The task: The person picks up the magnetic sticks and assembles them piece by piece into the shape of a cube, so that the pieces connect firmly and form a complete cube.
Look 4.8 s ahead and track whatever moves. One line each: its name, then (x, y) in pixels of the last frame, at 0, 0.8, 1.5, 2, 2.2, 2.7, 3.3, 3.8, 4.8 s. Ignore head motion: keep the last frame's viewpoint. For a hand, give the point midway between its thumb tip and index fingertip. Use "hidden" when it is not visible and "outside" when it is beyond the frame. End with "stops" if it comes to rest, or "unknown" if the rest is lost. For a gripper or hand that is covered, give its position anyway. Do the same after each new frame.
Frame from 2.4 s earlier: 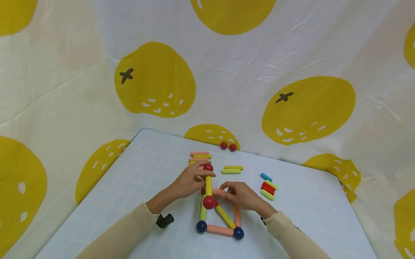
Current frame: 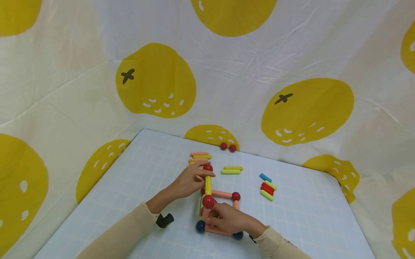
magnetic stick and ball cube frame: (217, 202) (215, 205) (216, 205) (220, 207) (222, 207) (222, 201) (225, 193) stops
long pink magnetic stick: (206, 214) (203, 220) (202, 221) (204, 221) (210, 225) (229, 221) (237, 210) stops
short light green magnetic stick: (267, 195) (267, 195) (267, 195) (267, 195) (267, 195) hidden hidden (267, 193) (248, 211)
left hand: (208, 181) (209, 186) (208, 174) (208, 193) (208, 194) (204, 201) (208, 197) (212, 183) (213, 184)
right hand: (205, 223) (201, 230) (217, 233) (233, 235) (240, 230) (245, 203) (250, 187) (272, 199) (246, 208)

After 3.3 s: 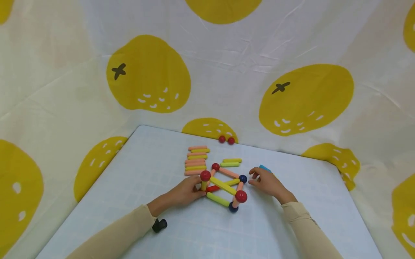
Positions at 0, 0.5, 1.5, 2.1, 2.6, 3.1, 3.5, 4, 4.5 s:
long pink magnetic stick: (236, 204) (235, 203) (235, 203) (237, 197) (238, 194) (237, 195) (237, 193) hidden hidden
short light green magnetic stick: hidden (266, 186) (246, 205) (240, 177) (249, 180) (246, 211) (221, 199) (210, 185) (212, 186)
left hand: (207, 192) (210, 178) (211, 179) (212, 175) (212, 172) (212, 172) (212, 172) (212, 172) (214, 175)
right hand: (249, 180) (272, 191) (245, 201) (240, 182) (251, 186) (248, 219) (221, 207) (210, 194) (212, 195)

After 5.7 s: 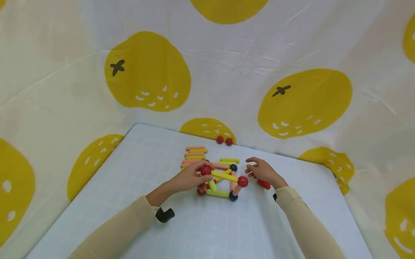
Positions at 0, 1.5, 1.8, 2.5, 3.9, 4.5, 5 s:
long yellow magnetic stick: (230, 160) (239, 160) (252, 167) (245, 182) (228, 215) (230, 215) (233, 214)
right hand: (246, 167) (244, 165) (254, 172) (246, 185) (233, 219) (228, 221) (239, 225)

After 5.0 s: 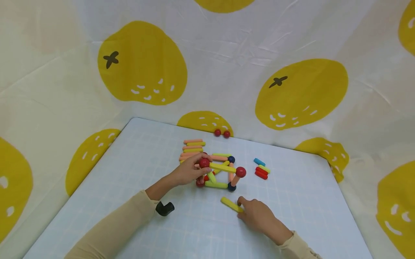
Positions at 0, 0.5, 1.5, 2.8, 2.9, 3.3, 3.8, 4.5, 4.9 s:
magnetic stick and ball cube frame: (219, 173) (219, 172) (219, 172) (219, 173) (219, 172) (214, 178) (207, 185) stops
long pink magnetic stick: (235, 181) (235, 181) (236, 179) (236, 179) (236, 178) (223, 192) (194, 201) stops
short light green magnetic stick: (211, 177) (212, 177) (212, 177) (212, 173) (212, 172) (201, 172) hidden hidden hidden
long yellow magnetic stick: (231, 205) (226, 198) (223, 187) (223, 180) (223, 180) (211, 187) hidden hidden hidden
long pink magnetic stick: (189, 158) (189, 158) (189, 158) (189, 158) (189, 158) (198, 156) (214, 164) stops
left hand: (211, 167) (211, 168) (211, 168) (203, 180) (202, 183) (195, 179) (193, 174) (185, 162) (196, 179)
right hand: (237, 215) (231, 205) (227, 196) (235, 192) (232, 191) (220, 208) (194, 219) (224, 179) (220, 173)

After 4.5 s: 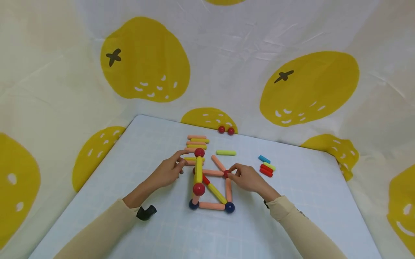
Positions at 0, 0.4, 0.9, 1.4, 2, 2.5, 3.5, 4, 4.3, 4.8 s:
magnetic stick and ball cube frame: (210, 185) (210, 185) (209, 185) (209, 180) (209, 175) stops
long pink magnetic stick: (196, 199) (196, 199) (195, 199) (193, 192) (194, 185) (194, 181) (192, 182) (191, 181) (191, 182) hidden
long pink magnetic stick: (219, 163) (218, 164) (220, 163) (224, 156) (227, 162) (220, 177) (211, 174) stops
left hand: (188, 160) (199, 177) (202, 191) (201, 183) (203, 175) (204, 173) (201, 175) stops
right hand: (227, 177) (224, 171) (222, 172) (227, 163) (231, 170) (227, 188) (219, 184) (239, 168) (246, 144) (234, 131)

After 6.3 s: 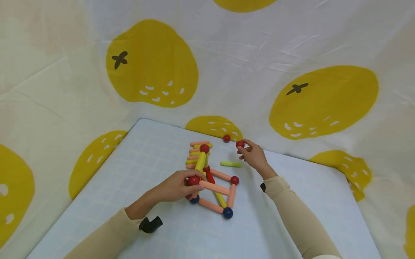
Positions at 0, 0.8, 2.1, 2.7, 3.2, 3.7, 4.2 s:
red magnetic ball: (240, 145) (238, 178) (238, 198) stops
right hand: (240, 144) (237, 178) (235, 198) (247, 192) (247, 170) (236, 166) (233, 167)

